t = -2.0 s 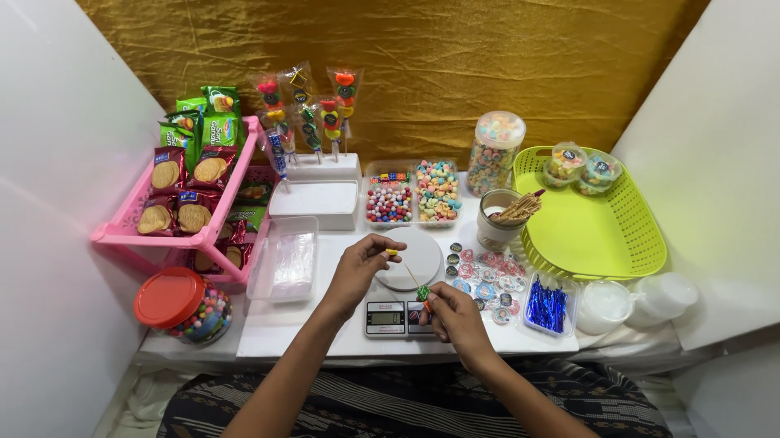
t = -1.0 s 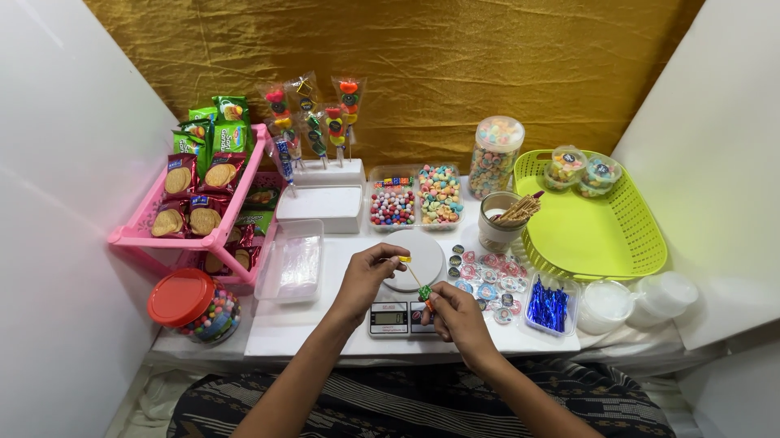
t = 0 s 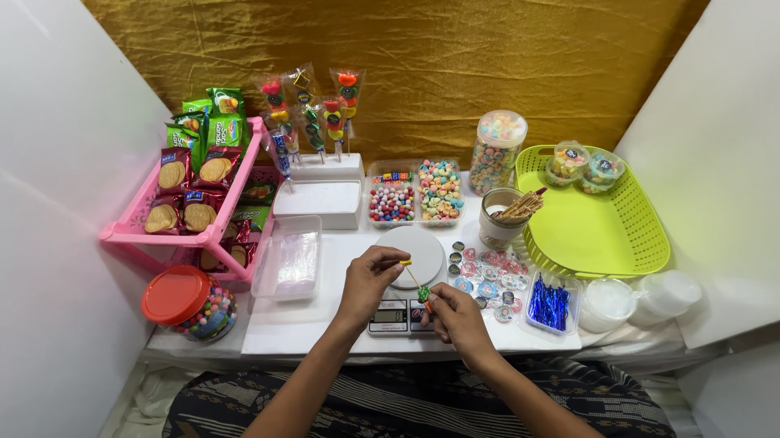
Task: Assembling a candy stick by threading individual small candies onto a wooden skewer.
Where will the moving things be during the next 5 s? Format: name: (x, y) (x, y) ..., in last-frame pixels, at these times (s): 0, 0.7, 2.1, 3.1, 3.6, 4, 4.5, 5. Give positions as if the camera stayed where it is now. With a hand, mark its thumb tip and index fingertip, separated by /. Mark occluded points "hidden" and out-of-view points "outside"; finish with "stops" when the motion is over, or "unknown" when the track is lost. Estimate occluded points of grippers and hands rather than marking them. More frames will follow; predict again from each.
yellow cube candy: (406, 262) (406, 268) (422, 288) (419, 288) (420, 290) (422, 290) (425, 289) (428, 289)
left hand: (401, 269)/(408, 259) (402, 276)/(411, 266) (421, 300)/(426, 290) (414, 296)/(407, 280) (415, 299)/(409, 282) (417, 297)/(411, 283) (396, 277)/(397, 270) (395, 181)/(396, 177)

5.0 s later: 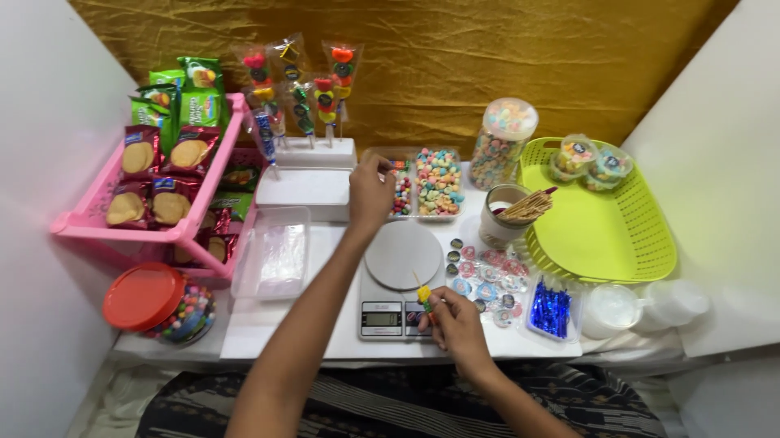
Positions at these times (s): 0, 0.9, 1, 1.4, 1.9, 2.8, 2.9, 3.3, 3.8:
red cube candy: hidden hidden hidden hidden hidden (388, 241) (390, 252) (394, 268) (393, 271)
left hand: (388, 176)/(390, 171) (367, 171)/(367, 172) (368, 172)/(367, 173) (370, 175)/(373, 173) (376, 167)/(382, 164) (386, 239)/(395, 237) (385, 252)/(392, 247) (391, 271)/(399, 273) (392, 274)/(399, 270)

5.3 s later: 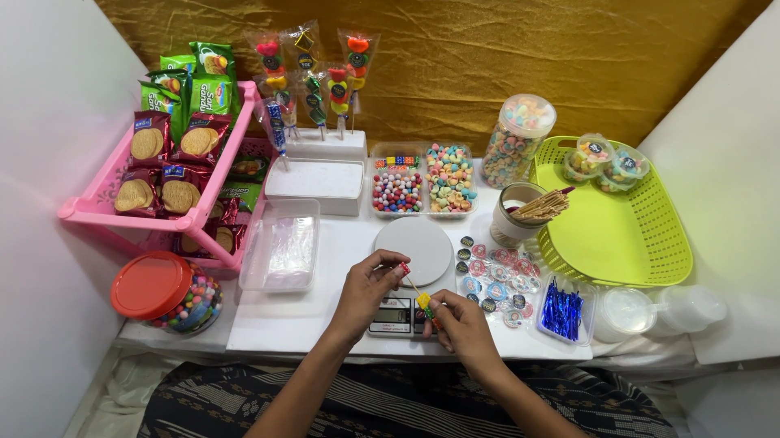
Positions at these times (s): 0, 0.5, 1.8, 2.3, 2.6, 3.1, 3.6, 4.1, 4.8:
wooden skewer with green and orange candies: (428, 313) (428, 313) (427, 310) (426, 303) (427, 304) (425, 303) (423, 301) (423, 289) (422, 284)
yellow cube candy: (423, 301) (423, 301) (423, 298) (420, 293) (419, 293) (420, 293) (417, 292) (415, 282) (413, 278)
red cube candy: (403, 268) (403, 269) (417, 287) (413, 282) (413, 282) (413, 283) (411, 282) (408, 272) (404, 273)
left hand: (403, 272)/(410, 265) (402, 273)/(410, 266) (414, 292)/(415, 279) (412, 285)/(415, 287) (412, 287)/(416, 288) (414, 286)/(413, 291) (411, 285)/(412, 289) (406, 276)/(401, 278) (407, 272)/(410, 268)
right hand: (432, 304)/(421, 310) (431, 305)/(422, 313) (431, 303)/(420, 309) (434, 320)/(416, 304) (435, 311)/(419, 293) (431, 304)/(417, 294) (428, 302)/(417, 295) (429, 290)/(418, 283) (428, 279)/(422, 271)

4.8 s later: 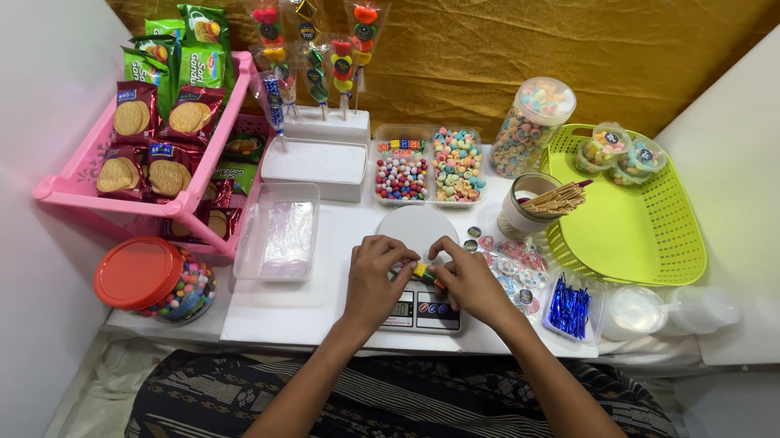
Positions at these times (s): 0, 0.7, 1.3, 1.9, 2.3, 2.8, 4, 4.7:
right hand: (435, 272)/(429, 263) (433, 264)/(442, 265) (421, 256)/(442, 259) (429, 253)/(438, 257) (441, 273)/(441, 259) stops

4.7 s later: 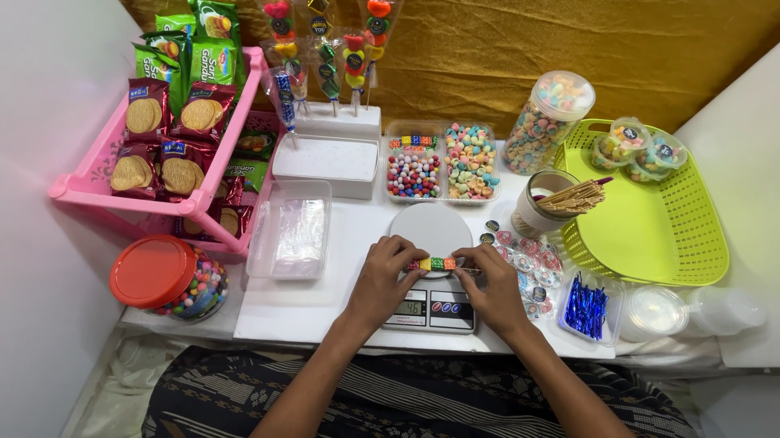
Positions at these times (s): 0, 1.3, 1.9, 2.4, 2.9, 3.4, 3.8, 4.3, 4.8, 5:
clear plastic sleeve: hidden hidden hidden hidden hidden hidden (300, 238) (389, 255) (441, 275) (443, 279)
left hand: (425, 268)/(426, 256) (425, 270)/(430, 257) (426, 272)/(430, 258) (426, 274)/(430, 258) (403, 253)/(404, 235) (304, 266)/(297, 238) (285, 244)/(294, 246) (361, 256)/(371, 250) (414, 295)/(429, 242) (412, 284)/(416, 276)
right hand: (454, 270)/(453, 258) (453, 268)/(453, 265) (451, 271)/(451, 259) (453, 274)/(453, 259) (473, 266)/(468, 260) (470, 268)/(463, 264) (472, 267)/(464, 266) (477, 276)/(466, 265) (469, 297)/(473, 272) (472, 294)/(477, 273)

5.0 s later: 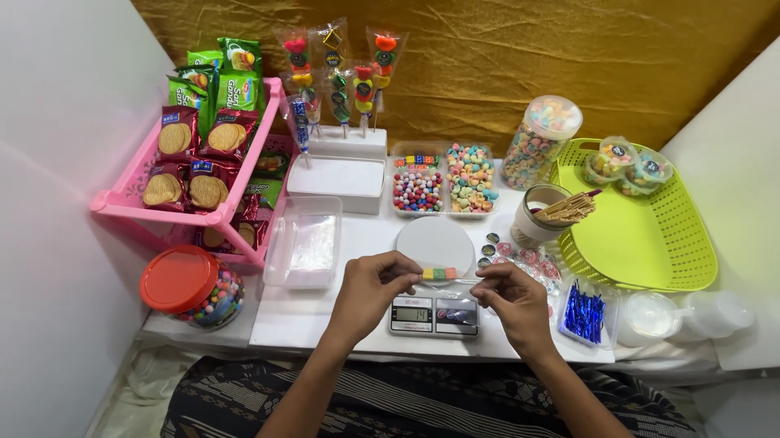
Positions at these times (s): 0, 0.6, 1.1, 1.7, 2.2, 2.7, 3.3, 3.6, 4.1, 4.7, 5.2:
clear plastic sleeve: (446, 279) (460, 306) (454, 307) (457, 302) (449, 301) (450, 307) (448, 303) (439, 299) (396, 278) stops
left hand: (417, 282)/(421, 275) (466, 317)/(471, 275) (441, 303)/(434, 301) (451, 348)/(470, 280) (429, 312)/(436, 280) (444, 325)/(446, 295) (441, 321)/(454, 278) (437, 313)/(441, 278) (378, 300)/(379, 262) (380, 296)/(376, 259) (385, 295)/(380, 261)
right hand: (473, 294)/(478, 274) (474, 299)/(476, 303) (468, 300)/(468, 303) (465, 310)/(469, 307) (456, 318)/(467, 301) (438, 336)/(436, 321) (462, 304)/(444, 310) (460, 304)/(446, 304) (471, 286)/(468, 272) (472, 281)/(467, 279) (473, 280)/(469, 279)

